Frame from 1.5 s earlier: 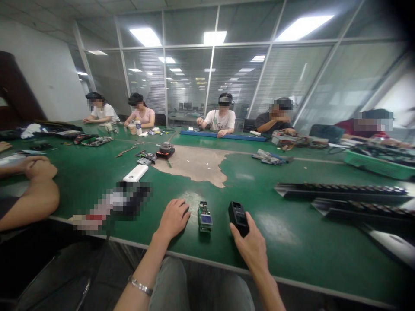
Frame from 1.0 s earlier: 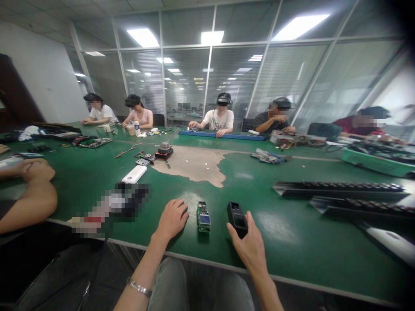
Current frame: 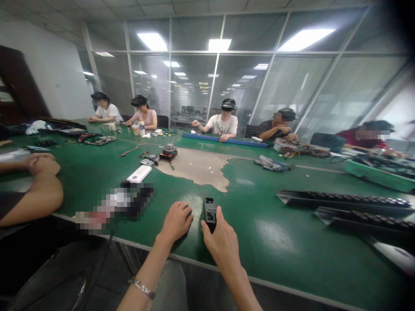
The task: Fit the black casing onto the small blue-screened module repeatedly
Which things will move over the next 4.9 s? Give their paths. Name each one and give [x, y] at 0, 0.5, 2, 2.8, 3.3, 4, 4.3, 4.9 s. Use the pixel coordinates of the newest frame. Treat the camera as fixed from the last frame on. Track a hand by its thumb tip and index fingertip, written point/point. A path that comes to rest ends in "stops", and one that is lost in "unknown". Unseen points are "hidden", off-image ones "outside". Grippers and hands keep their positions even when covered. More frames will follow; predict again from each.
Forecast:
black plastic casing: [209, 213] [208, 213] [240, 218] [236, 217] [208, 206] [207, 211] [230, 206] [239, 222]
right hand: [206, 220]/[219, 207] [204, 221]/[214, 207] [234, 223]/[249, 212] [231, 221]/[244, 211] [204, 212]/[215, 199] [203, 216]/[215, 203] [226, 213]/[239, 200] [234, 228]/[251, 215]

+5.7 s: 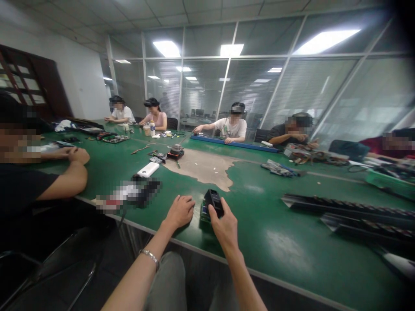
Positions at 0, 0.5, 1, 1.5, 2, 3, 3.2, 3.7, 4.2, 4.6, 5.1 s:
black plastic casing: [214, 205] [205, 209] [205, 209] [225, 202] [233, 218] [227, 210] [210, 204] [206, 209] [207, 209] [224, 202] [234, 218]
right hand: [213, 207]/[223, 199] [201, 214]/[212, 205] [200, 215]/[211, 202] [220, 208]/[233, 197] [228, 224]/[240, 210] [223, 215]/[235, 202] [207, 209]/[217, 195] [201, 215]/[214, 201] [203, 216]/[215, 204] [219, 210]/[233, 198] [231, 222]/[242, 212]

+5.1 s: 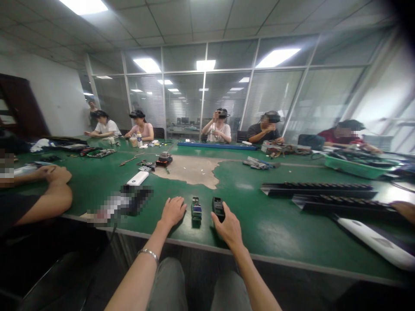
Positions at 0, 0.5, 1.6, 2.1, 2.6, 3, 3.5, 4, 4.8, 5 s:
black plastic casing: [219, 209] [218, 210] [213, 204] [194, 197] [193, 202] [194, 203] [203, 192] [220, 207] [217, 205] [207, 198]
left hand: [186, 205]/[186, 201] [193, 225]/[191, 205] [185, 202]/[186, 195] [184, 201]/[185, 198] [185, 201]/[188, 198] [186, 201]/[188, 200] [187, 202]/[189, 201] [186, 211]/[192, 196] [194, 220]/[193, 199] [192, 215]/[193, 198]
right hand: [215, 213]/[225, 203] [213, 216]/[225, 202] [209, 207]/[220, 199] [190, 202]/[203, 192] [188, 206]/[198, 196] [189, 207]/[201, 197] [199, 198]/[212, 189] [217, 213]/[228, 201] [213, 210]/[224, 200] [204, 202]/[214, 193]

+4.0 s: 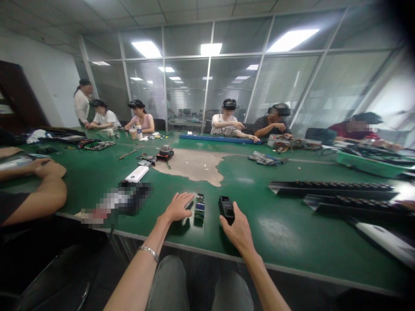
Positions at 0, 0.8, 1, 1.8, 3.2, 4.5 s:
black plastic casing: [226, 209] [224, 207] [213, 200] [197, 201] [206, 191] [221, 207]
left hand: [189, 212]/[195, 196] [198, 224]/[197, 200] [196, 219]/[196, 199] [183, 194]/[187, 191] [185, 201]/[190, 198] [198, 222]/[194, 195]
right hand: [223, 216]/[235, 202] [219, 213]/[232, 201] [209, 204]/[221, 194] [195, 206]/[205, 195] [202, 194]/[213, 184] [217, 211]/[228, 199]

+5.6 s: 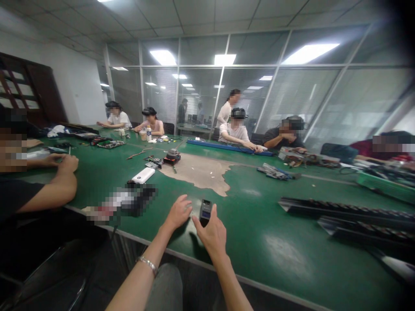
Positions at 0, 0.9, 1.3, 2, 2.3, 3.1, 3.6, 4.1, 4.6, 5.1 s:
black plastic casing: [206, 213] [230, 219] [231, 220] [228, 218] [210, 207] [202, 211] [204, 205] [227, 213] [227, 218] [225, 218]
right hand: [198, 217]/[216, 205] [225, 225]/[241, 214] [224, 224]/[247, 215] [227, 220]/[240, 212] [208, 209]/[220, 200] [197, 216]/[208, 202] [199, 207]/[211, 198] [222, 216]/[236, 207] [220, 221]/[237, 210] [223, 223]/[236, 211]

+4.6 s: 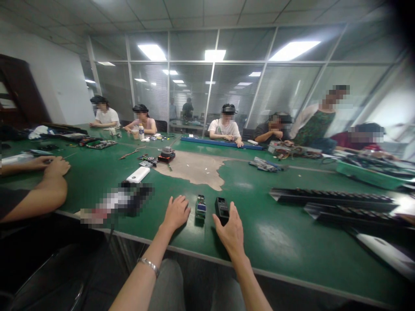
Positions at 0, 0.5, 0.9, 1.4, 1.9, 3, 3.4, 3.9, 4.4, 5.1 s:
black plastic casing: [222, 211] [221, 211] [206, 200] [200, 201] [199, 206] [215, 200] [226, 210] [225, 211] [217, 204] [200, 203]
right hand: [216, 215]/[232, 203] [219, 217]/[231, 204] [203, 203]/[215, 191] [197, 205]/[204, 194] [194, 211]/[213, 197] [212, 203]/[228, 195] [222, 214]/[236, 208] [219, 215]/[238, 206] [215, 207]/[227, 198] [197, 207]/[207, 196]

